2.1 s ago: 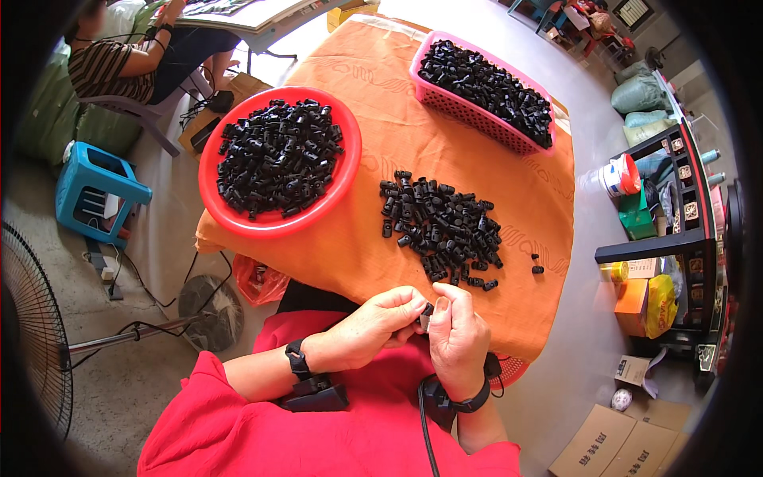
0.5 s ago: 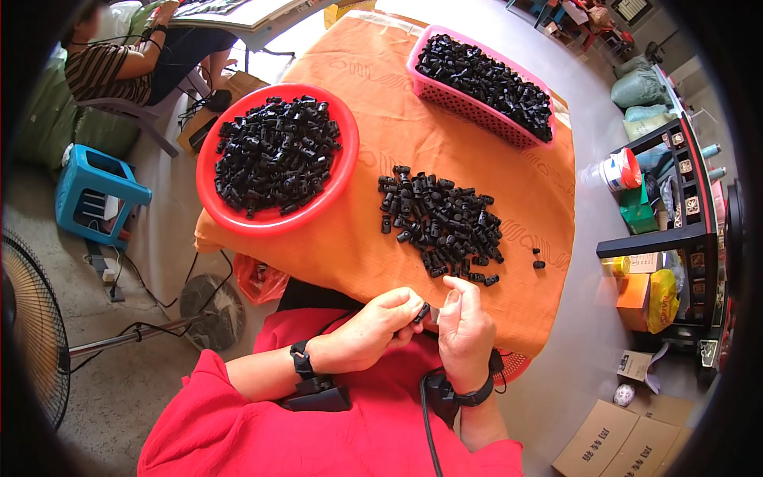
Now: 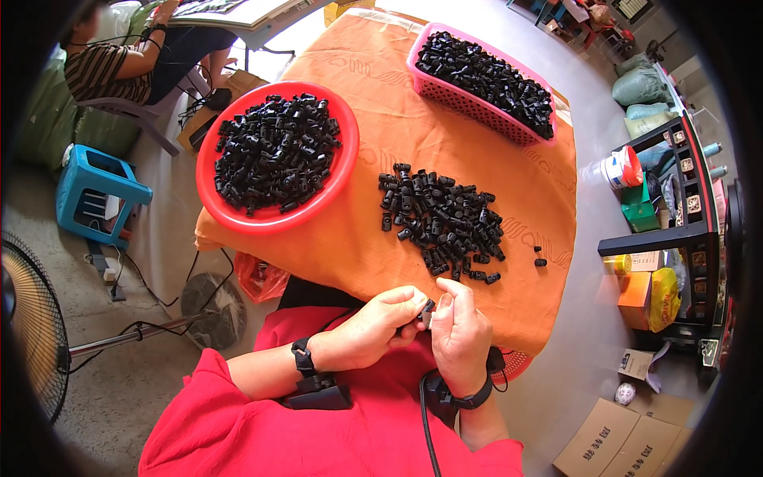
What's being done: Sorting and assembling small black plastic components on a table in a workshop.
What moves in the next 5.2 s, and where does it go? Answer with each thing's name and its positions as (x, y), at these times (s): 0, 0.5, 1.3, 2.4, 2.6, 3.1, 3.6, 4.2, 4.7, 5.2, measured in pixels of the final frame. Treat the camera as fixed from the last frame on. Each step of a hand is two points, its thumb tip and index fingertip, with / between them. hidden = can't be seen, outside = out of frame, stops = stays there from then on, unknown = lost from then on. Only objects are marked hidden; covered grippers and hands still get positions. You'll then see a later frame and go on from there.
small blade with white grip: (427, 320) (425, 319) (422, 331) (451, 320) (450, 320) (445, 322) (445, 326) (417, 342) (423, 342) (414, 345)
small black plastic part: hidden hidden hidden hidden hidden hidden (415, 280) (421, 303) stops
left hand: (422, 298)/(424, 314) (423, 299)/(423, 312) (423, 299)/(423, 312) (292, 150)/(288, 142) (293, 155)/(292, 139) (389, 233)/(394, 218) (417, 258)/(419, 278) (422, 284)/(434, 305) stops
right hand: (442, 303)/(443, 285) (441, 304)/(443, 287) (427, 310)/(436, 305) (457, 297)/(456, 295) unknown

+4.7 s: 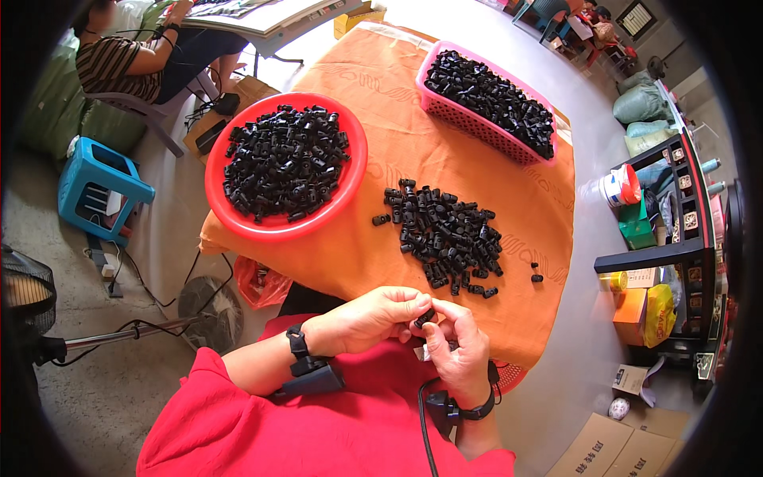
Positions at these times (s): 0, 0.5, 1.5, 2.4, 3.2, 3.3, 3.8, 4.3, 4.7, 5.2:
small blade with white grip: (422, 352) (413, 355) (430, 355) (429, 353) (425, 334) (425, 334) (425, 333) (425, 332) (451, 326) (452, 325)
right hand: (424, 328)/(433, 304) (414, 334)/(430, 306) (436, 322)/(430, 314) (436, 321)/(429, 316) (441, 311)/(443, 305) (441, 311)/(443, 305) (442, 309)/(442, 304) (444, 310)/(444, 304) (471, 304)/(470, 296) (472, 302)/(467, 298)

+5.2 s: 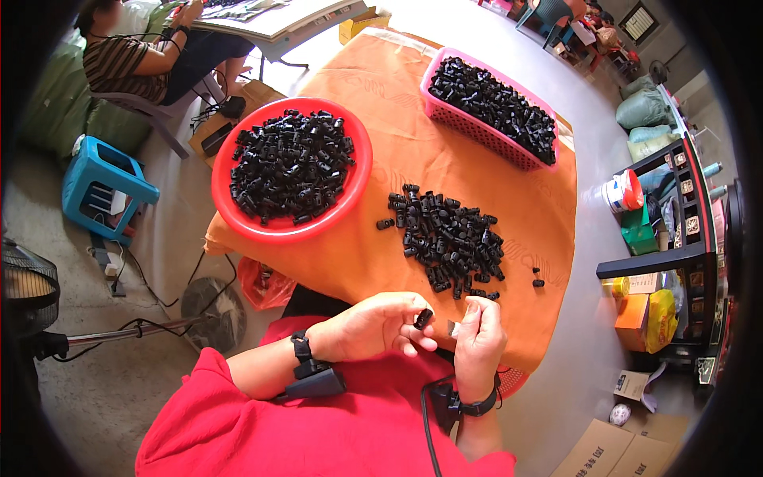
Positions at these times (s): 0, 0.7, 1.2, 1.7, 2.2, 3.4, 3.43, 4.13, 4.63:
small blade with white grip: (454, 329) (455, 329) (443, 343) (442, 352) (441, 353) (429, 352) (429, 351) (424, 361) (430, 356)
small black plastic part: (422, 318) hidden hidden (406, 333) (408, 336) hidden hidden hidden hidden
small black plastic part: hidden hidden (434, 302) (435, 321) (436, 325) (441, 317) (442, 316) (432, 321) (427, 332)
left hand: (417, 301)/(428, 317) (410, 261)/(407, 248) (426, 298)/(430, 305) (427, 315)/(436, 327) (429, 319)/(434, 330) (429, 306)/(436, 316) (431, 306)/(438, 315) (429, 304)/(427, 321) (427, 311)/(427, 325)
right hand: (474, 306)/(469, 303) (472, 306)/(467, 304) (455, 313)/(453, 301) (445, 321)/(445, 311) (444, 321)/(442, 312) (432, 327)/(442, 311) (435, 326)/(443, 311) (423, 340)/(439, 307) (431, 329)/(437, 310)

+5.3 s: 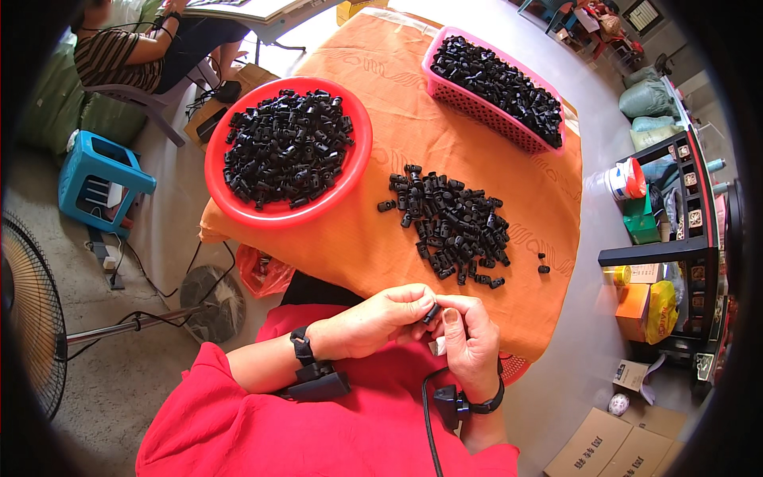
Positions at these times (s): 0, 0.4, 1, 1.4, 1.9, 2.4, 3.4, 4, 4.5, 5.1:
small blade with white grip: (438, 346) (436, 346) (430, 323) (427, 319) (426, 316) (425, 315) (428, 319) (458, 319) (447, 329) (439, 331)
small black plastic part: (430, 312) (430, 315) (432, 310) (430, 307) (429, 304) (429, 304) (432, 307) (433, 303) (435, 299) (439, 299)
left hand: (432, 295)/(434, 316) (430, 297)/(434, 318) (429, 295)/(435, 314) (428, 294)/(431, 313) (426, 293)/(427, 308) (426, 296)/(428, 309) (426, 296)/(430, 312) (425, 290)/(443, 294) (420, 285)/(425, 299) (429, 290)/(437, 296)
right hand: (446, 311)/(440, 301) (441, 314)/(441, 302) (445, 302)/(447, 292) (442, 300)/(445, 291) (442, 299)/(445, 292) (440, 301)/(444, 291) (446, 300)/(448, 293) (474, 299)/(467, 292) (458, 305)/(456, 293) (450, 306)/(451, 294)

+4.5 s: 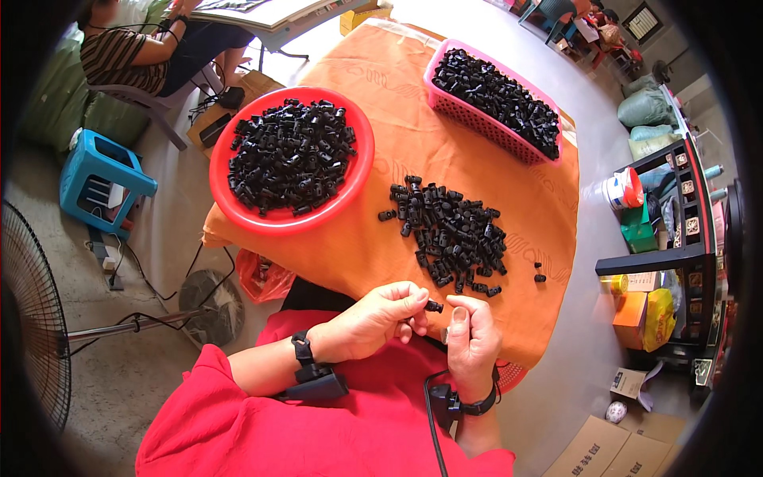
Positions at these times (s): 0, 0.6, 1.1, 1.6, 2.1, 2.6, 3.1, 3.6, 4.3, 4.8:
small blade with white grip: (445, 335) (437, 337) (462, 329) (461, 328) (458, 330) (444, 336) (442, 344) (443, 342) (441, 349) (438, 351)
small black plastic part: (433, 306) (438, 306) (308, 161) hidden hidden hidden hidden hidden hidden hidden
small black plastic part: (386, 215) (386, 215) (386, 215) (405, 240) (425, 266) (444, 293) (438, 313) (437, 317) stops
left hand: (419, 293)/(423, 306) (428, 297)/(435, 303) (310, 165)/(313, 147) (383, 227)/(389, 212) (405, 250)/(407, 235) (433, 295)/(439, 289) (432, 305)/(434, 309) (432, 308)/(440, 315) (430, 313)/(441, 304) (429, 306)/(436, 317)
right hand: (456, 312)/(453, 301) (448, 314)/(449, 302) (474, 309)/(470, 301) (475, 306)/(468, 303) (472, 308)/(468, 302) (452, 314)/(461, 293) (447, 317)/(448, 300) (445, 318)/(445, 301) (446, 319)/(445, 309) (441, 323)/(444, 307)

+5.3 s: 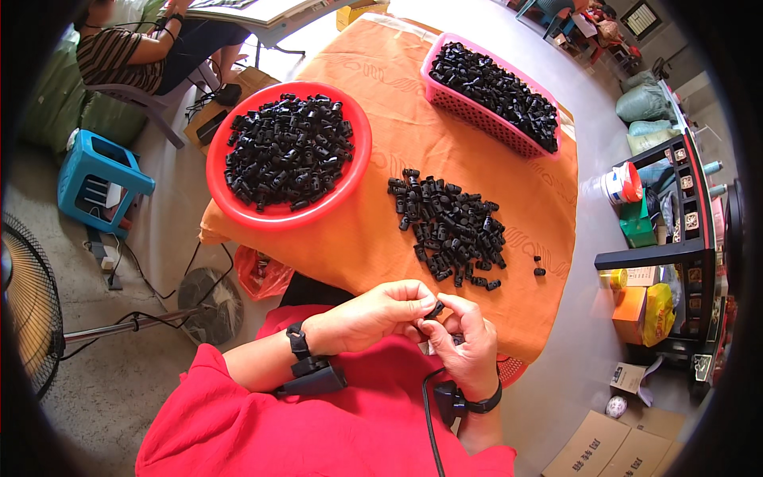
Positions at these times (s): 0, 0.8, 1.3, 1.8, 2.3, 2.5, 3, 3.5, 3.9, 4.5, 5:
small blade with white grip: (427, 348) (436, 346) (437, 333) (427, 323) (427, 322) (425, 322) (426, 321) (426, 320) (427, 320) (427, 322) (439, 315)
right hand: (425, 327)/(443, 297) (438, 316)/(438, 302) (448, 305)/(451, 296) (442, 300)/(443, 293) (442, 299)/(443, 292) (442, 300)/(443, 292) (443, 299)/(441, 293) (443, 299)/(443, 290) (441, 297)/(442, 290) (442, 301)/(443, 294) (459, 297)/(457, 291)

